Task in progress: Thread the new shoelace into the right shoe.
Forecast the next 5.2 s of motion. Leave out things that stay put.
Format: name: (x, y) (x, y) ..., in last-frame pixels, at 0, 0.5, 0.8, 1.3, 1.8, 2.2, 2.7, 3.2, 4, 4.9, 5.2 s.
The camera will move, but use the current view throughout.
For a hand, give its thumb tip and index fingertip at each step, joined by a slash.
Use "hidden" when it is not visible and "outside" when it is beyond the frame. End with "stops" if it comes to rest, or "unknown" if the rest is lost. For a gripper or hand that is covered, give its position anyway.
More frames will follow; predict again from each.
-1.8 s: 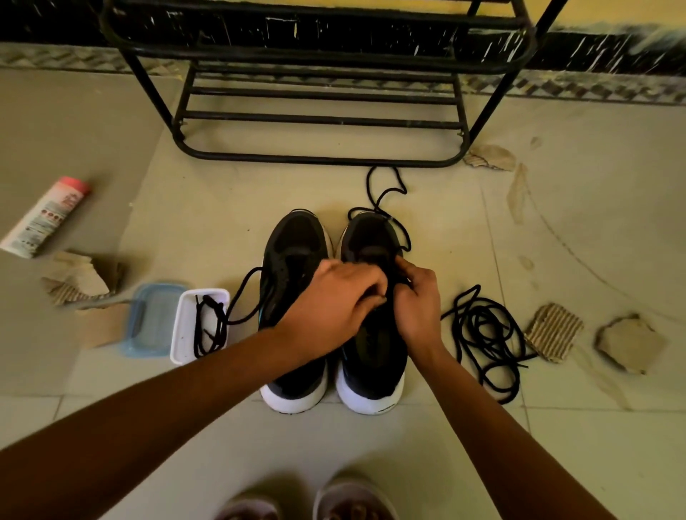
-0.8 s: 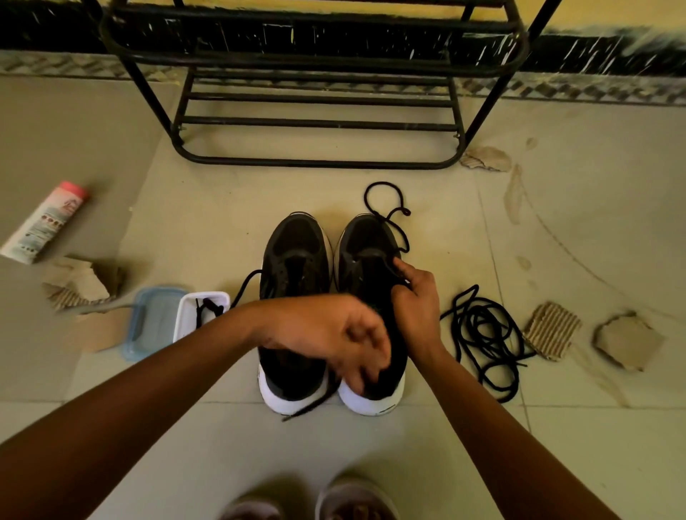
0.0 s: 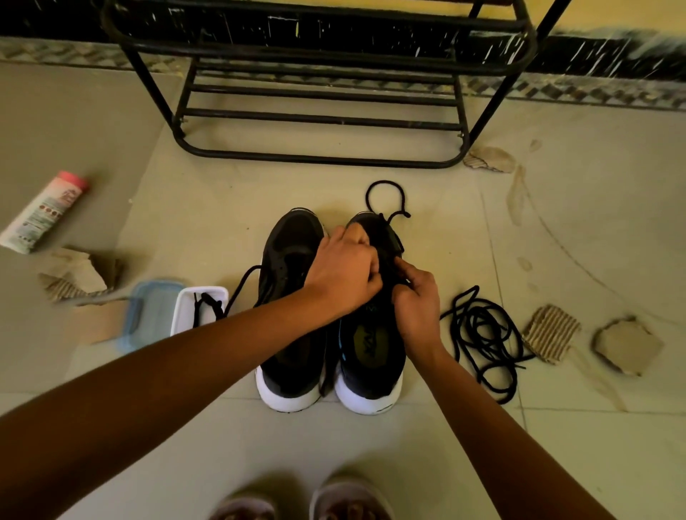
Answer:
black shoelace: (388, 247) (388, 256) (388, 259) (391, 261) (390, 260) (389, 257) (390, 262) (380, 272) (379, 276) (376, 291) (383, 284)
black sneaker with white sole: (371, 316) (379, 318) (372, 315) (371, 314) (371, 315) (373, 314) (372, 324) (371, 310) (371, 313) (370, 296) (371, 316)
left hand: (380, 268)/(376, 267) (372, 316)/(367, 312) (389, 270)/(380, 257) (393, 267)/(388, 262) (386, 261)/(380, 256) (386, 258)/(383, 251) (393, 283)/(388, 280) (371, 438)/(371, 429) (352, 260)/(368, 242) (386, 345)/(374, 344) (385, 275)/(374, 257)
right hand: (391, 291)/(381, 254) (390, 289)/(380, 258) (396, 299)/(385, 259) (397, 304)/(388, 260) (397, 303)/(387, 262) (400, 304)/(388, 262) (400, 301)/(395, 262) (397, 303)/(393, 264) (400, 300)/(383, 269) stops

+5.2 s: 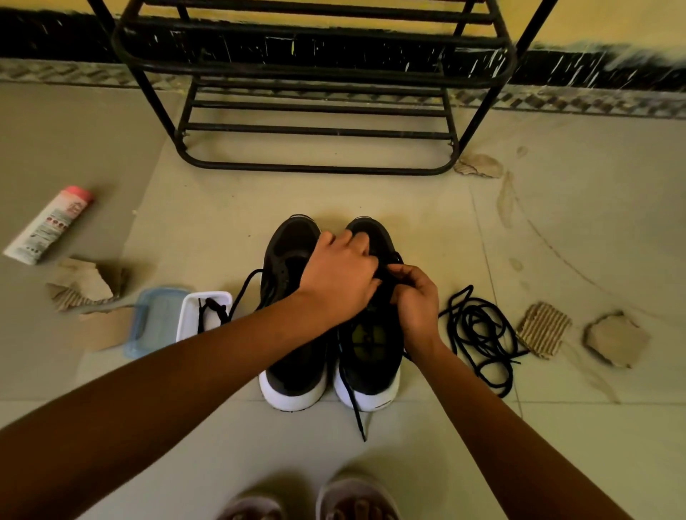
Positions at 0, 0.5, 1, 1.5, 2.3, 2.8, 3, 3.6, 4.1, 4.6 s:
black shoelace: (382, 284) (383, 291) (369, 305) (368, 301) (335, 316) (290, 219) (286, 233) (320, 235) (341, 126) outside
left hand: (383, 275)/(372, 259) (379, 282)/(369, 280) (392, 426)/(380, 424) (404, 383)/(393, 385) (342, 278)/(357, 274) (292, 188)/(342, 189) (290, 195)/(359, 194) (301, 151)/(309, 152) outside outside
right hand: (395, 298)/(384, 269) (395, 296)/(386, 268) (395, 295)/(391, 266) (393, 296)/(388, 269) (393, 298)/(386, 273) (353, 345)/(369, 354) (353, 356)/(361, 333) (396, 293)/(383, 281) outside unknown

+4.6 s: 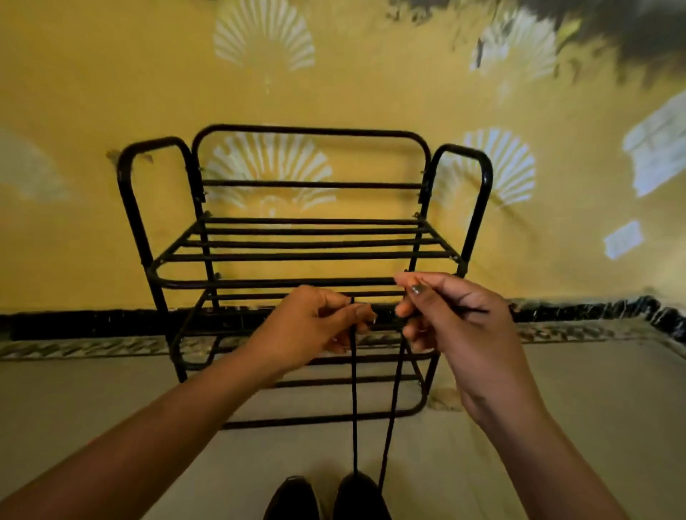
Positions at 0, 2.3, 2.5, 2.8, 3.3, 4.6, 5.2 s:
black shoelace: (356, 402) (392, 412) (426, 485) (410, 511) (406, 513) outside (356, 452)
black sneaker with white sole: (360, 500) outside outside outside outside outside outside
right hand: (405, 285)/(393, 273) outside outside outside outside outside/(396, 519) (405, 434)/(392, 432)

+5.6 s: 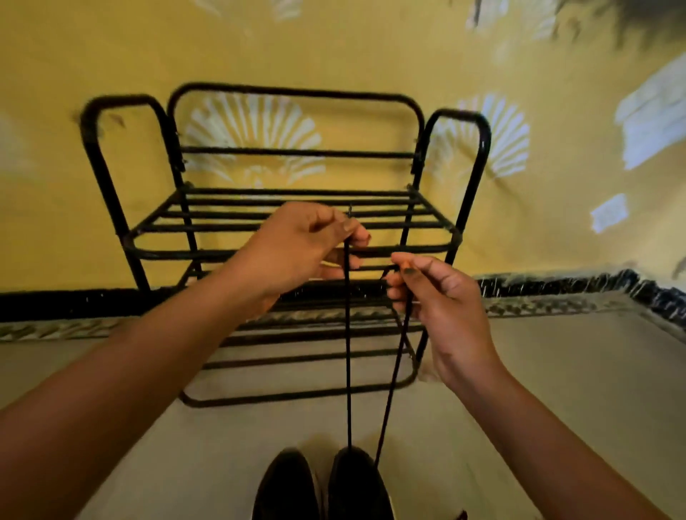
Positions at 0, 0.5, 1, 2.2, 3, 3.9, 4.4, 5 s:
black shoelace: (349, 354) (358, 327) (373, 331) hidden (355, 494) (355, 513) (355, 495) (344, 519)
black sneaker with white sole: (358, 489) (358, 489) (358, 489) (358, 489) outside outside outside outside
left hand: (356, 217)/(373, 237) (378, 211)/(389, 216) (394, 217)/(401, 216) unknown
right hand: (403, 264)/(389, 253) (399, 220)/(398, 203) (387, 237)/(388, 225) unknown

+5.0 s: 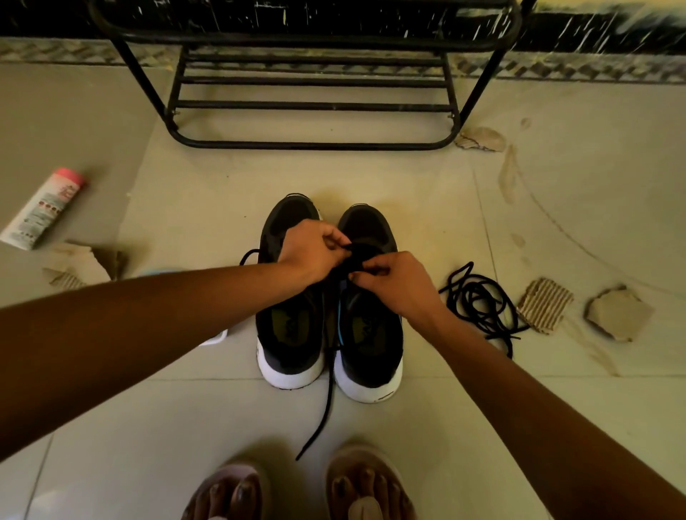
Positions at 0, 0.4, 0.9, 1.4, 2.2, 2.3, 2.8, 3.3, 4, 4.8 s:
black shoelace: (349, 255) (350, 255) (347, 260) (349, 258) (339, 245) (342, 249) (344, 250) (349, 251) (355, 257) (379, 269)
left hand: (348, 251)/(349, 246) (347, 252)/(346, 247) (342, 255)/(345, 254) (340, 255)/(350, 254) (338, 241)/(340, 237) (341, 246)/(341, 240) (344, 251)/(340, 246) (350, 251)/(350, 248) (347, 252)/(351, 246) (371, 288)/(353, 275)
right hand: (350, 275)/(354, 276) (356, 280)/(354, 261) (357, 282)/(354, 264) (359, 283)/(357, 264) (358, 283)/(353, 264) (358, 282)/(353, 263) (358, 283)/(352, 263) (358, 283)/(355, 264) (365, 262)/(356, 261) (385, 255)/(379, 260)

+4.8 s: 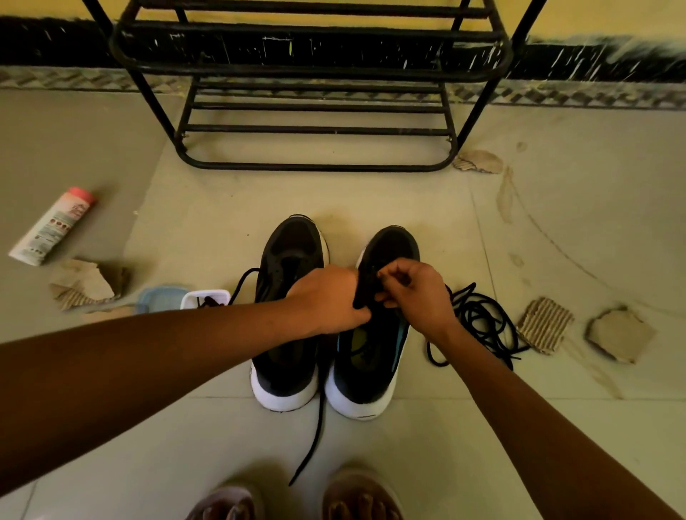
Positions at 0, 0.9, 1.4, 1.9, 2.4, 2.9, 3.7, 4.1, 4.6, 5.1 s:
black shoelace: (377, 287) (419, 291) (377, 283) (389, 300) (374, 338) (380, 304) (443, 224) (417, 227) (408, 257) (410, 262)
left hand: (369, 306)/(351, 293) (350, 305)/(344, 300) (356, 302)/(340, 294) (353, 302)/(346, 307) (358, 338)/(359, 330) (372, 324)/(363, 268) (417, 231)/(422, 235) (349, 207)/(353, 212) (380, 283)/(381, 281) (380, 278)/(385, 275)
right hand: (384, 273)/(377, 279) (624, 290)/(614, 292) (378, 285)/(376, 269) (393, 302)/(388, 308) (376, 329)/(368, 345) (385, 294)/(394, 317) (474, 215)/(475, 213) (489, 263)/(472, 291) (408, 280)/(398, 275) (402, 280)/(413, 267)

